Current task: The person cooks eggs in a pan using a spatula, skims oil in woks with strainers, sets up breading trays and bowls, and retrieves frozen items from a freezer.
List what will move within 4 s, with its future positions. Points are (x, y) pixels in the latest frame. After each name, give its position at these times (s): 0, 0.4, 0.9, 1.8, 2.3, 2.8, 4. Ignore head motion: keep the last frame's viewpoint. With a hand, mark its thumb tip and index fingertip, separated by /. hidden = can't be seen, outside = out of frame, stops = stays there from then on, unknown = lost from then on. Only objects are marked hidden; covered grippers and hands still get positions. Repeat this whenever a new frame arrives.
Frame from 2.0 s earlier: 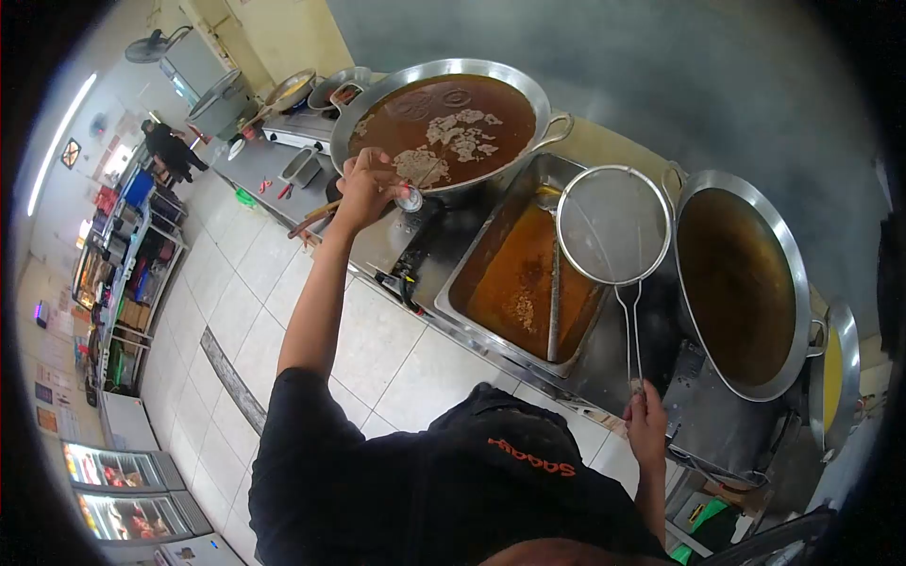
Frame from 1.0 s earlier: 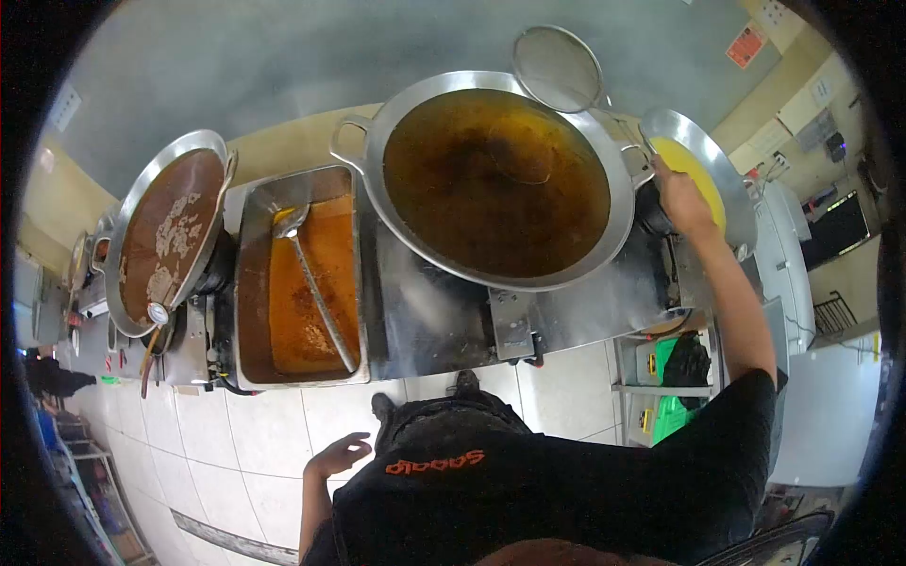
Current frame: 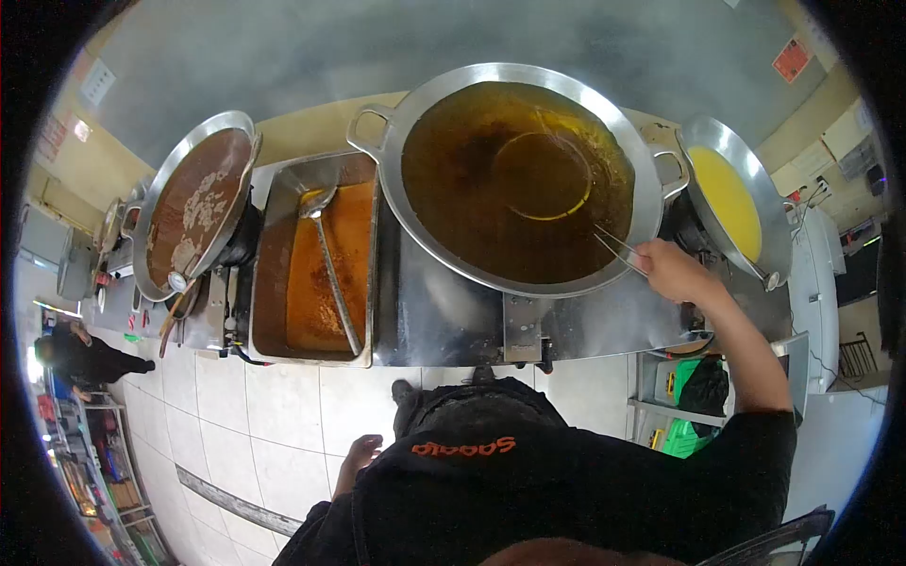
round wire mesh strainer: (542, 175) (485, 187) (445, 176) (386, 152) (292, 226) (278, 187) (590, 187)
left hand: (380, 438)/(383, 437) (352, 426)/(354, 423) (345, 406)/(349, 402) (340, 411)/(343, 408) (347, 434)/(349, 430) (355, 415)/(365, 417) (386, 437)/(389, 432)
right hand: (645, 261)/(647, 268) (591, 288)/(597, 303) (550, 307)/(548, 317) (505, 330)/(506, 309) (410, 314)/(399, 287) (424, 290)/(413, 263) (705, 252)/(697, 247)

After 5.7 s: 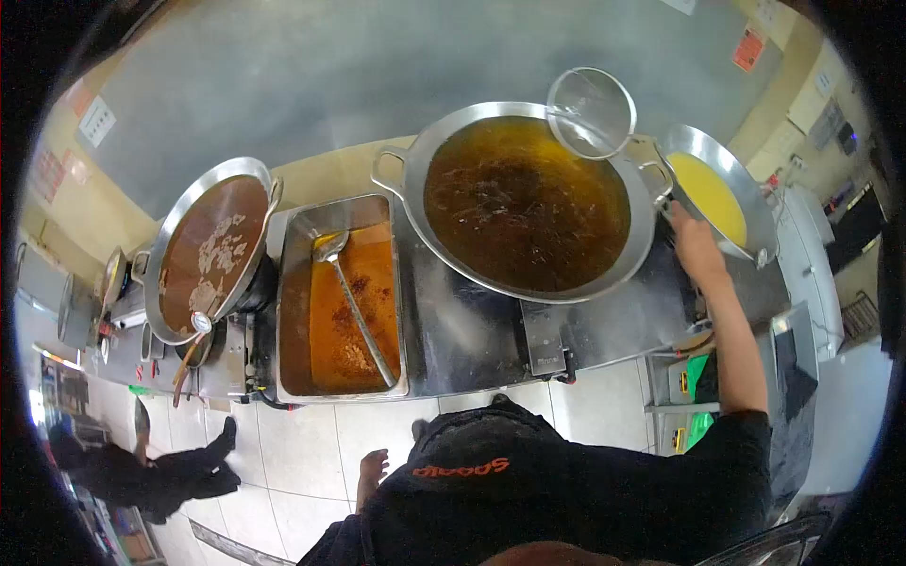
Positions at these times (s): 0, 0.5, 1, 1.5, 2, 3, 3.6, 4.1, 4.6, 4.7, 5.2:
round wire mesh strainer: (590, 113) (559, 142) (524, 176) (488, 211) (480, 195) (338, 211) (621, 131) (507, 172) (472, 197) (472, 200) (478, 194)

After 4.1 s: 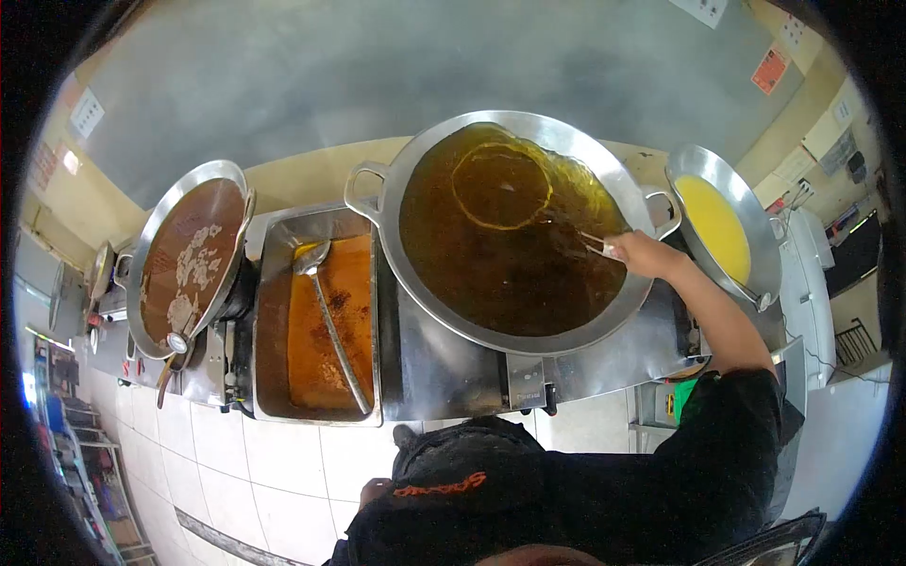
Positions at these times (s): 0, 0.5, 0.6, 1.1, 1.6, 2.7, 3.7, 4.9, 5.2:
round wire mesh strainer: (501, 185) (459, 216) (459, 220) (463, 217) (354, 226) (324, 269) stops
dial probe thermometer: (177, 342) (177, 342) (177, 342) (177, 342) (177, 342) (177, 342) hidden (171, 358) (474, 421)
left hand: (392, 484)/(391, 481) (383, 475)/(379, 468) (374, 462)/(373, 460) (349, 455)/(353, 454) (338, 458)/(341, 453) (339, 491)/(341, 487) (294, 481)/(296, 481) (163, 350)/(152, 336) (456, 409)/(445, 396)
right hand: (619, 250)/(610, 244) (574, 325)/(565, 321) (569, 341)/(559, 339) (532, 378)/(524, 365) (417, 428)/(408, 389) (531, 407)/(527, 412) (529, 405)/(533, 411) (537, 456)/(534, 456) (532, 458)/(529, 457)

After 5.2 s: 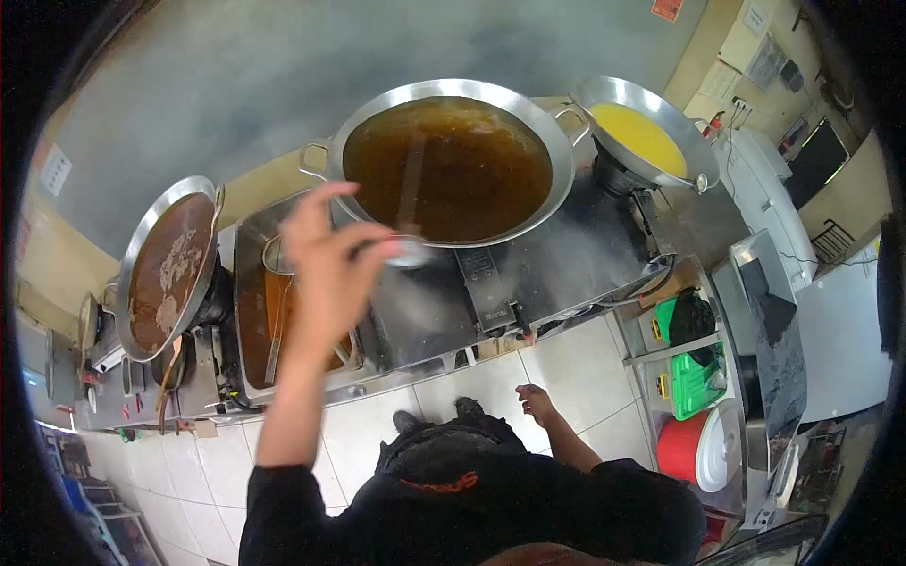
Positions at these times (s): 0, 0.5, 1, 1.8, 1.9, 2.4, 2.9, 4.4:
dial probe thermometer: (406, 250) (528, 231) (524, 235) hidden hidden hidden hidden hidden
left hand: (393, 251)/(381, 239) (523, 229)/(515, 226) (517, 276)/(508, 242) outside/(378, 565) outside outside outside unknown
right hand: (523, 390)/(520, 391) (541, 395)/(540, 399) (499, 402)/(500, 402) (321, 540)/(317, 533) outside outside outside unknown

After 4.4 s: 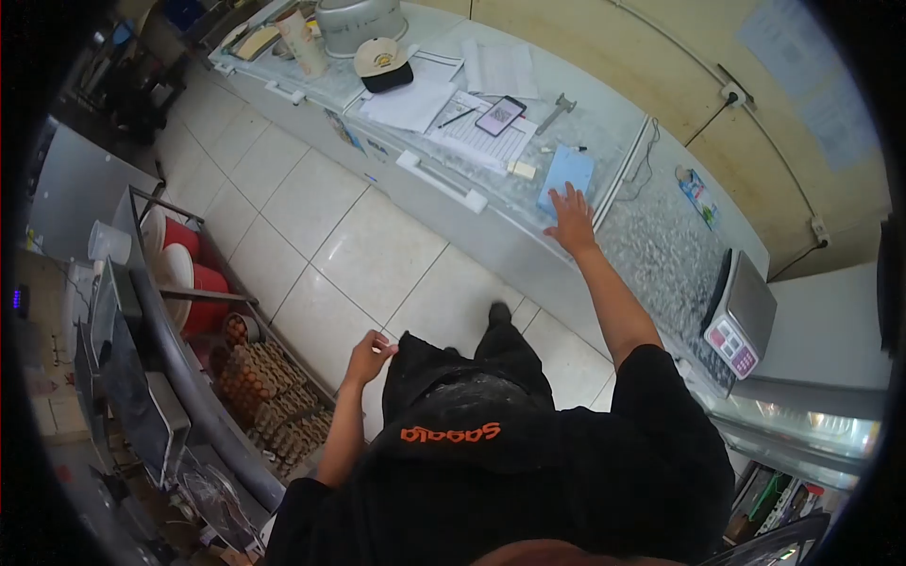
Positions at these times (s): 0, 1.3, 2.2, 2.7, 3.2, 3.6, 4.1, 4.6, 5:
blue packet of disposable gloves: (566, 178) (471, 122) (517, 131) (575, 147) (592, 101) stops
clear plastic glove: hidden hidden (552, 114) (633, 102) (561, 131) (456, 141) (445, 157) (524, 138) (489, 128)
left hand: (399, 350)/(387, 347) (433, 94)/(468, 97) (486, 93)/(519, 106) (561, 130)/(567, 150) (552, 129)/(553, 139) (438, 148)/(437, 154) (444, 169)/(437, 170) (509, 127)/(502, 133) (464, 110)/(460, 115)
right hand: (550, 230)/(556, 193) (523, 126)/(518, 115) (559, 108)/(562, 106) (671, 80)/(660, 83) (602, 132)/(597, 137) (510, 136)/(511, 123) (493, 139)/(486, 124) (539, 120)/(538, 117) (587, 92)/(596, 91)

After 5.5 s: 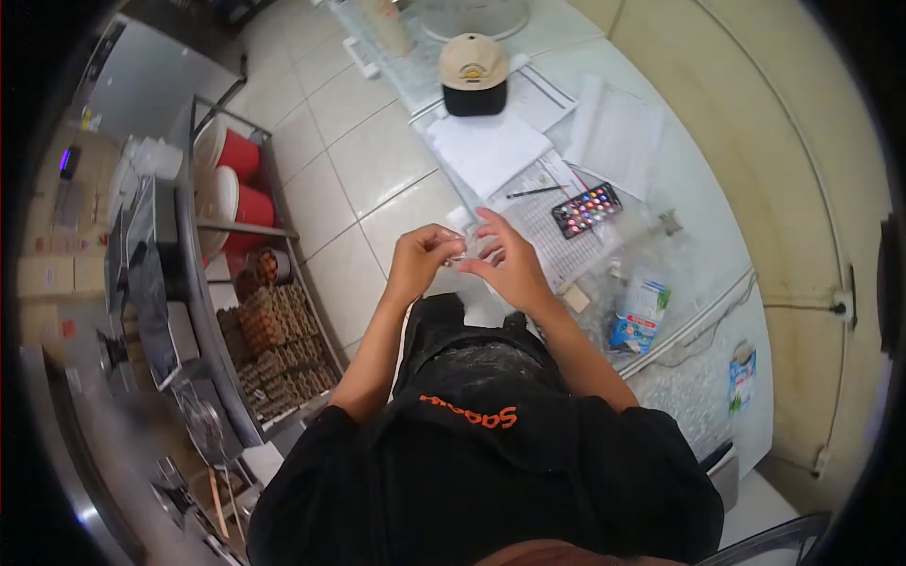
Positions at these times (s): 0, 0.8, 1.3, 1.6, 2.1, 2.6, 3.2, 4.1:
clear plastic glove: (467, 255) (285, 200) (250, 155) (242, 114) (265, 46) outside outside outside
small steel bowl: hidden outside outside outside outside outside (391, 4) outside
left hand: (459, 246)/(459, 241) (286, 203)/(284, 208) (255, 155)/(258, 153) (247, 97)/(249, 97) (270, 41)/(270, 40) outside outside (380, 6)/outside
right hand: (480, 256)/(487, 227) (277, 212)/(288, 210) (240, 150)/(243, 152) (249, 125)/(253, 121) (263, 67)/(265, 64) outside outside outside

